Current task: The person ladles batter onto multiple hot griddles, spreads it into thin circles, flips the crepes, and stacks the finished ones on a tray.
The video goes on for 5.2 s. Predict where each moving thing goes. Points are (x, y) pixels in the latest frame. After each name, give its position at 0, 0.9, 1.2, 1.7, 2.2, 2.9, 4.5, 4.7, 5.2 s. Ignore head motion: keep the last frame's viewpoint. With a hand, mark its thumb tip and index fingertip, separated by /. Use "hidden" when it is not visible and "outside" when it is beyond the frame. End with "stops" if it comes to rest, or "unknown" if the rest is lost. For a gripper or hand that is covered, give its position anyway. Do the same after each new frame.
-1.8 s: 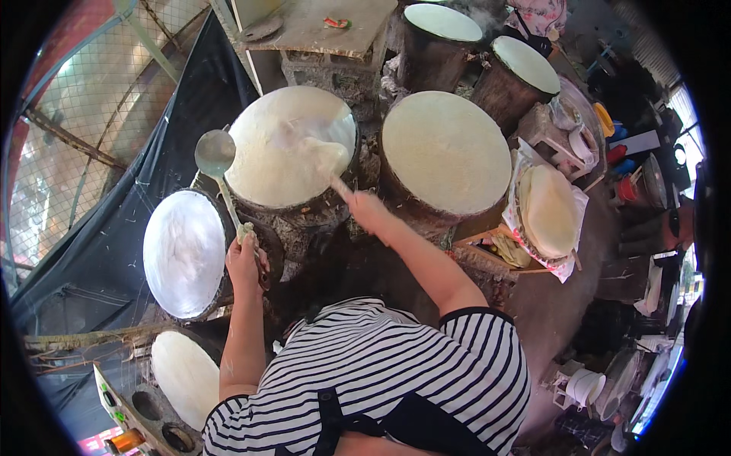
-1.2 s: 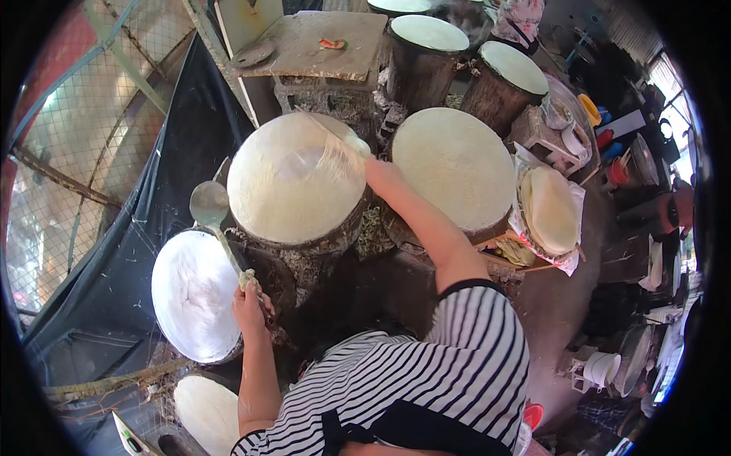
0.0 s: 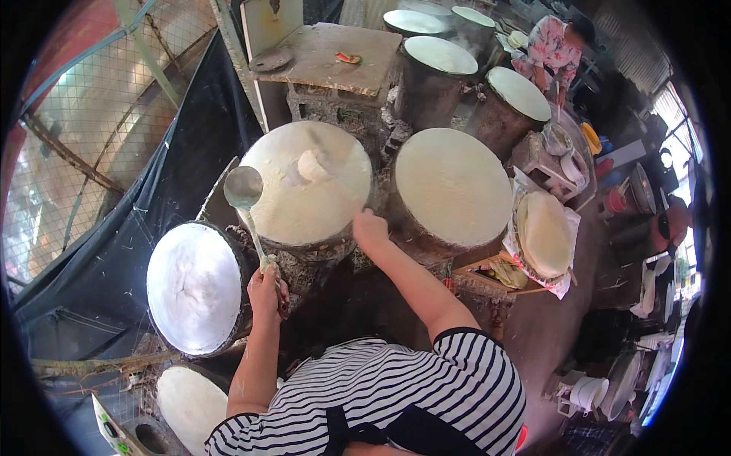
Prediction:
metal ladle: (251, 228) (273, 206) (249, 219) (207, 232) (188, 451) outside hidden hidden (469, 450)
long spreading spatula with wooden handle: (340, 186) (291, 234) (307, 182) (307, 193) (323, 169) outside outside (445, 455) outside
thin round crepe: (191, 406) (191, 406) (191, 406) (191, 406) (191, 406) (191, 406) (570, 239) (555, 224) (519, 230)
left hand: (271, 265)/(275, 274) (283, 244)/(277, 238) (230, 242)/(230, 249) (195, 280)/(208, 272) outside outside outside (454, 455)/outside (482, 451)/(471, 454)
right hand: (358, 222)/(355, 207) (296, 264)/(295, 250) (332, 243)/(332, 227) (351, 219)/(334, 203) (355, 191)/(342, 178) outside (587, 203)/(579, 193) (586, 229)/(581, 223) (552, 241)/(551, 244)

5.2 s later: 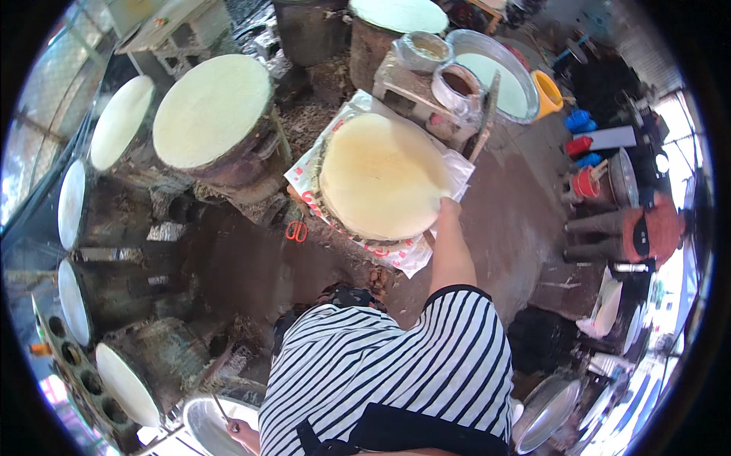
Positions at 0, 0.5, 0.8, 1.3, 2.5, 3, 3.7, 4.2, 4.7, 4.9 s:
metal ladle: (222, 410) (259, 434) (256, 425) (263, 421) outside outside (48, 210) (68, 191) (64, 198) (62, 202)
long spreading spatula with wooden handle: (232, 415) (262, 425) (262, 409) (221, 411) outside (141, 414) (88, 174) (88, 178) (87, 180) (85, 185)
thin round crepe: (383, 174) (365, 156) stops
left hand: (235, 421)/(226, 417) (262, 438)/(260, 432) (260, 419)/(257, 411) (260, 408)/(261, 401) outside (210, 455)/(207, 446) (55, 222)/(58, 225) (76, 210)/(72, 208) (71, 217)/(66, 213) (72, 220)/(66, 216)
right hand: (434, 197)/(437, 201) (375, 175)/(382, 168) (222, 363)/(220, 362) (200, 391)/(200, 388) (122, 434)/(127, 441) (138, 376)/(138, 379) (99, 188)/(100, 188) (97, 194)/(98, 196) (97, 199)/(95, 195) (97, 200)/(95, 196)

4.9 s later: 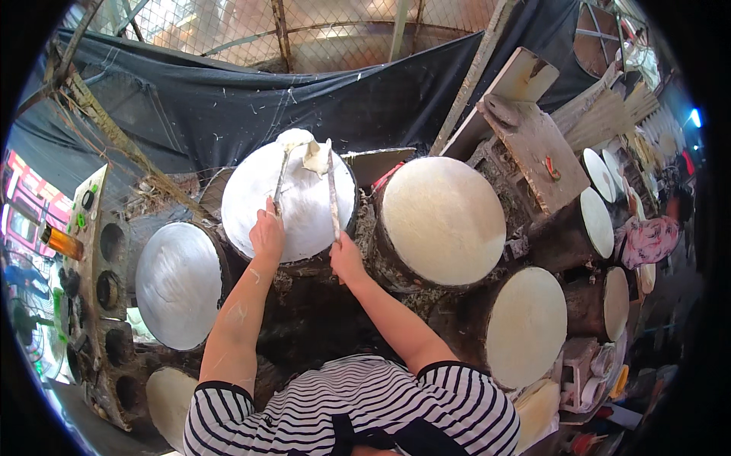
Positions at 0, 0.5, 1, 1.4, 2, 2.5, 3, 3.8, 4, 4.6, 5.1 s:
metal ladle: (281, 177) (251, 172) (241, 192) (239, 203) (226, 214) (217, 225) (207, 246) (194, 275) (197, 280) (197, 311) (202, 310)
long spreading spatula with wooden handle: (333, 202) (329, 193) (318, 177) (319, 180) (287, 185) (279, 199) (281, 203) (279, 196) (296, 213) (268, 275) (296, 273)
left hand: (278, 217)/(270, 199) (265, 212)/(257, 206) (265, 233)/(264, 232) (263, 244)/(263, 246) (252, 252)/(256, 253) (249, 261)/(252, 261) (240, 274)/(243, 276) (231, 297)/(235, 300) (233, 303)/(236, 305) (225, 339)/(230, 340) (228, 341)/(233, 340)
right hand: (340, 245)/(337, 231) (334, 230)/(332, 223) (330, 216)/(329, 209) (325, 219)/(324, 208) (307, 215)/(303, 207) (311, 220)/(304, 212) (330, 207)/(319, 205) (321, 178)/(310, 184) (348, 188)/(337, 184) (269, 299)/(266, 304) (298, 292)/(293, 303)

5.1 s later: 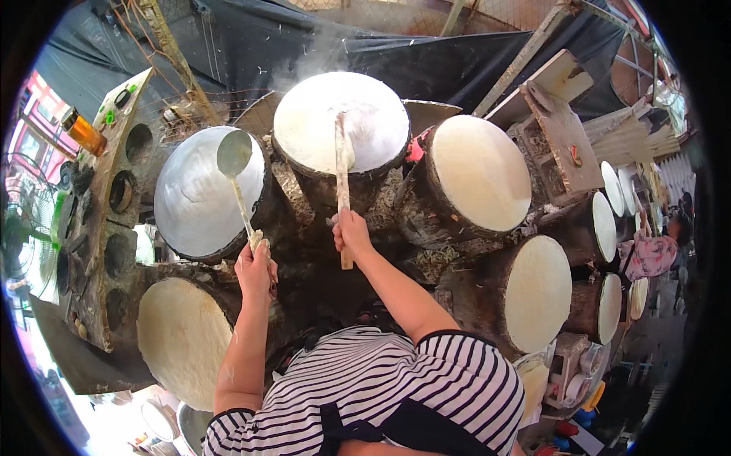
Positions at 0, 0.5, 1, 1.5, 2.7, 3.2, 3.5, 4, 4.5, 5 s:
metal ladle: (241, 203) (267, 191) (300, 179) (312, 172) (287, 153) (306, 148) (305, 153) (300, 157) (293, 159) (307, 133)
long spreading spatula with wooden handle: (343, 188) (368, 182) (376, 178) (370, 176) (394, 123) (388, 119) (410, 141) (361, 125) (363, 114) (364, 162)
left hand: (262, 242)/(266, 243) (290, 231)/(293, 238) (321, 220)/(325, 227) (332, 211)/(335, 219) (299, 191)/(302, 200) (314, 190)/(317, 197) (315, 192)/(317, 201) (313, 191)/(316, 200) (308, 194)/(312, 202) (312, 165)/(305, 161)
right hand: (341, 207)/(332, 219) (371, 200)/(364, 216) (389, 198)/(383, 219) (389, 201)/(388, 214) (401, 162)/(403, 145) (403, 156)/(400, 138) (412, 181)/(416, 163) (378, 162)/(374, 144) (389, 152)/(382, 133) (365, 199)/(372, 182)

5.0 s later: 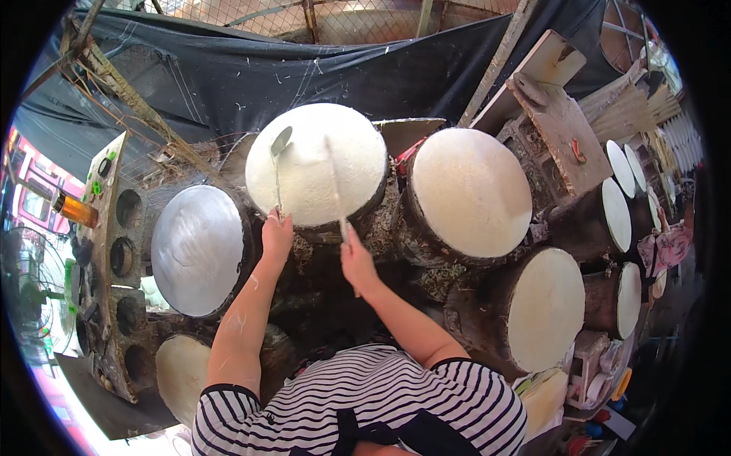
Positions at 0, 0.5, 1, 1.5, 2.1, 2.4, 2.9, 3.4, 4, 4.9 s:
metal ladle: (278, 182) (255, 192) (244, 141) (248, 153) (221, 239) (203, 330) outside outside outside outside
long spreading spatula with wooden handle: (339, 205) (330, 183) (345, 151) (335, 157) (306, 190) (319, 161) (254, 442) outside outside outside
thin round crepe: (183, 376) (183, 376) (183, 376) (183, 376) (183, 376) (183, 376) (183, 376) (200, 388) (235, 398) (535, 398)
left hand: (287, 216)/(281, 211) (236, 198)/(236, 203) (229, 151)/(231, 160) (232, 171)/(235, 182) (215, 278)/(226, 279) (216, 363)/(227, 371) outside/(267, 451) outside outside outside
right hand: (345, 245)/(350, 225) (339, 216)/(340, 201) (372, 183)/(363, 168) (367, 186)/(356, 171) (342, 215)/(334, 199) (358, 182)/(344, 169) (290, 439)/(268, 427) (227, 408)/(227, 407) (267, 424)/(266, 423) (538, 425)/(537, 419)

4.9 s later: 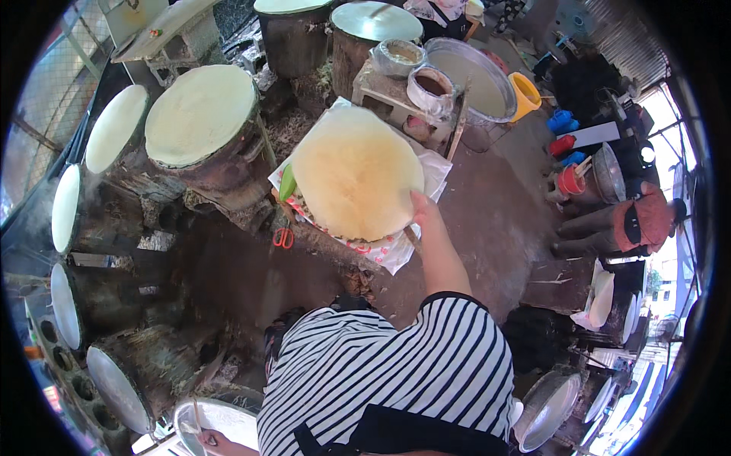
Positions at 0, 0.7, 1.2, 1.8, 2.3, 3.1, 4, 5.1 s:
metal ladle: (199, 420) outside (229, 447) (232, 445) (230, 444) (181, 442) (186, 431) (237, 418)
long spreading spatula with wooden handle: (188, 431) (235, 454) (243, 437) (243, 434) (240, 435) (171, 428) (89, 356) (206, 421)
left hand: (205, 416)/(203, 412) outside (241, 445)/(238, 440) (243, 445)/(241, 438) (242, 445)/(237, 437) (184, 430)/(185, 425) (185, 421)/(185, 421) (226, 407)/(226, 403)
right hand: (408, 189)/(403, 187) (403, 173)/(409, 176) (201, 399)/(208, 399) (184, 345)/(189, 341) (182, 345)/(190, 345) (159, 399)/(164, 397) (90, 339)/(88, 338) (183, 406)/(187, 405)

